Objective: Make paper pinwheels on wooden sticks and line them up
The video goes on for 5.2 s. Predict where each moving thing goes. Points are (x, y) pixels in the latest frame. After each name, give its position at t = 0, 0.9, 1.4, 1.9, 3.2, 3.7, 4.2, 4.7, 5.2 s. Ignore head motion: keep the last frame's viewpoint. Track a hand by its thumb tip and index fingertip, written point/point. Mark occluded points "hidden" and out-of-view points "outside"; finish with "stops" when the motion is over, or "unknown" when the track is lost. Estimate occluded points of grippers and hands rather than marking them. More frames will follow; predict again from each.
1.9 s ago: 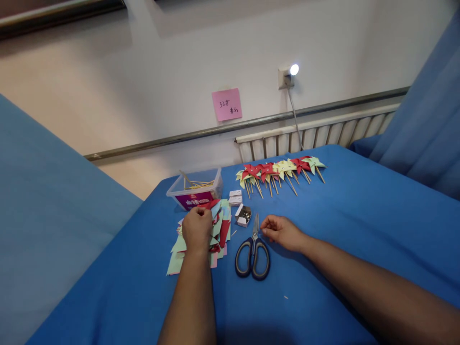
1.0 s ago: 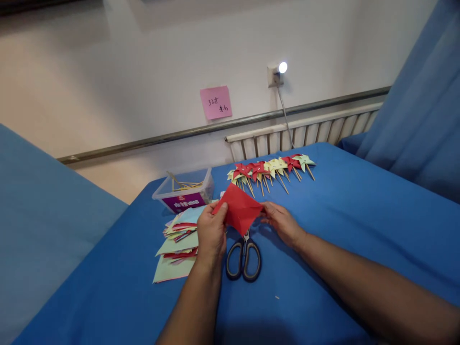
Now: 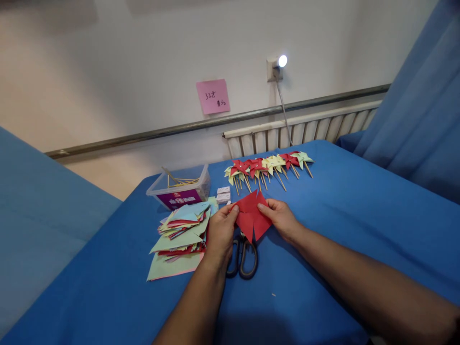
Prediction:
red paper square for a pinwheel: (252, 215) (249, 209) (249, 209) (249, 209) (254, 224) (252, 216) (252, 215) (238, 207) (241, 209)
left hand: (242, 206)/(243, 204) (247, 208)/(243, 210) (246, 207)/(245, 213) (245, 207)/(246, 205) (254, 213)/(253, 211) (249, 209)/(249, 207) (251, 210)/(250, 205) (240, 207)/(237, 202) (245, 208)/(243, 203)

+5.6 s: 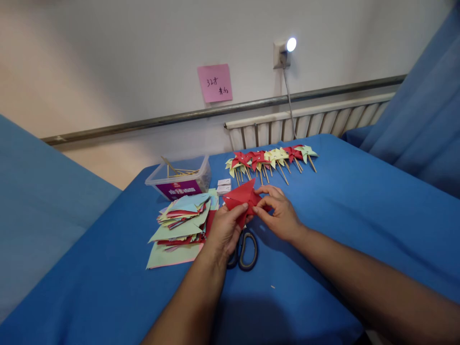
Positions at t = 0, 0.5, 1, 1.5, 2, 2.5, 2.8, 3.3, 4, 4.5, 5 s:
red paper square for a pinwheel: (244, 201) (245, 201) (244, 200) (257, 216) (254, 204) (255, 208) (250, 207) (242, 203) (246, 202) stops
left hand: (252, 205)/(248, 199) (255, 207)/(252, 201) (254, 206)/(250, 201) (258, 217)/(254, 207) (255, 207)/(248, 201) (257, 210)/(255, 205) (252, 208)/(251, 202) (247, 205)/(246, 200) (254, 205)/(251, 201) stops
right hand: (256, 208)/(257, 213) (256, 207)/(258, 213) (256, 206)/(258, 204) (262, 201)/(261, 195) (256, 205)/(261, 198) (256, 205)/(260, 199) (257, 209)/(260, 189) (252, 223)/(248, 220) (261, 207)/(263, 212) stops

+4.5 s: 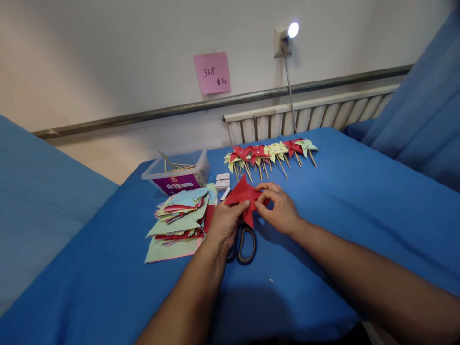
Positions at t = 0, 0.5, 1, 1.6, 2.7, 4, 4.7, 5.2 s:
red paper square for a pinwheel: (245, 196) (245, 197) (245, 198) (258, 217) (255, 201) (247, 196) (249, 197) (250, 204)
left hand: (253, 200)/(249, 196) (253, 200)/(249, 196) (253, 202)/(248, 198) (258, 222)/(254, 207) (255, 201)/(253, 196) (248, 199)/(247, 196) (251, 200)/(248, 195) (254, 206)/(253, 203)
right hand: (258, 203)/(260, 208) (258, 203)/(260, 208) (257, 202)/(259, 207) (254, 215)/(253, 202) (256, 194)/(261, 189) (254, 200)/(258, 204) (255, 199)/(257, 205) (257, 194)/(262, 185)

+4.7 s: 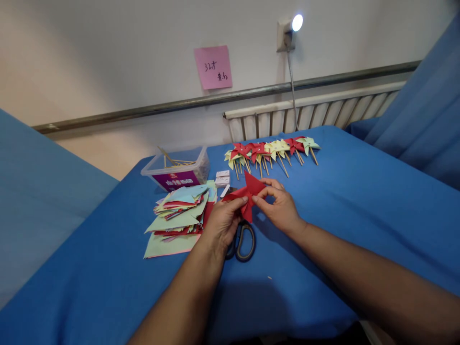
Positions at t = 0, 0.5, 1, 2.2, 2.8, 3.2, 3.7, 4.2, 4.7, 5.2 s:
red paper square for a pinwheel: (249, 195) (250, 201) (254, 206) (240, 195) (243, 195) (246, 195) (247, 196) (247, 199) stops
left hand: (250, 197)/(247, 192) (253, 204)/(252, 201) (255, 207)/(248, 210) (239, 193)/(237, 189) (247, 198)/(244, 196) (251, 199)/(248, 197) (251, 200)/(249, 197) (249, 202)/(248, 201) (254, 205)/(250, 205) (252, 203)/(249, 199)
right hand: (254, 196)/(257, 202) (256, 192)/(262, 183) (251, 205)/(255, 193) (260, 197)/(260, 178) (253, 200)/(255, 203) (254, 199)/(257, 203) (254, 199)/(258, 204) (260, 190)/(261, 185) (251, 203)/(255, 194) (253, 199)/(258, 192)

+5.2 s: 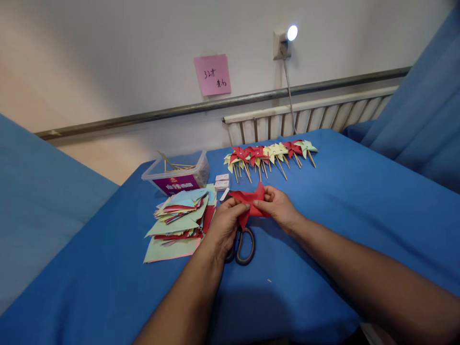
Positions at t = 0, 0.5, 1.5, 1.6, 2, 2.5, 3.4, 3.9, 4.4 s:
red paper square for a pinwheel: (250, 203) (251, 201) (251, 203) (251, 203) (250, 204) (213, 186) (219, 189) (226, 191) (228, 193)
left hand: (252, 206)/(249, 202) (252, 204)/(246, 203) (253, 206)/(246, 206) (254, 206)/(248, 206) (253, 207)/(247, 206) (215, 188)/(208, 192) (221, 191)/(217, 191) (228, 193)/(223, 191) (228, 194)/(224, 195)
right hand: (252, 202)/(257, 195) (253, 200)/(259, 194) (252, 202)/(258, 196) (252, 203)/(257, 196) (253, 202)/(256, 195) (251, 202)/(253, 204) (230, 201)/(229, 200) (230, 201)/(229, 202) unknown

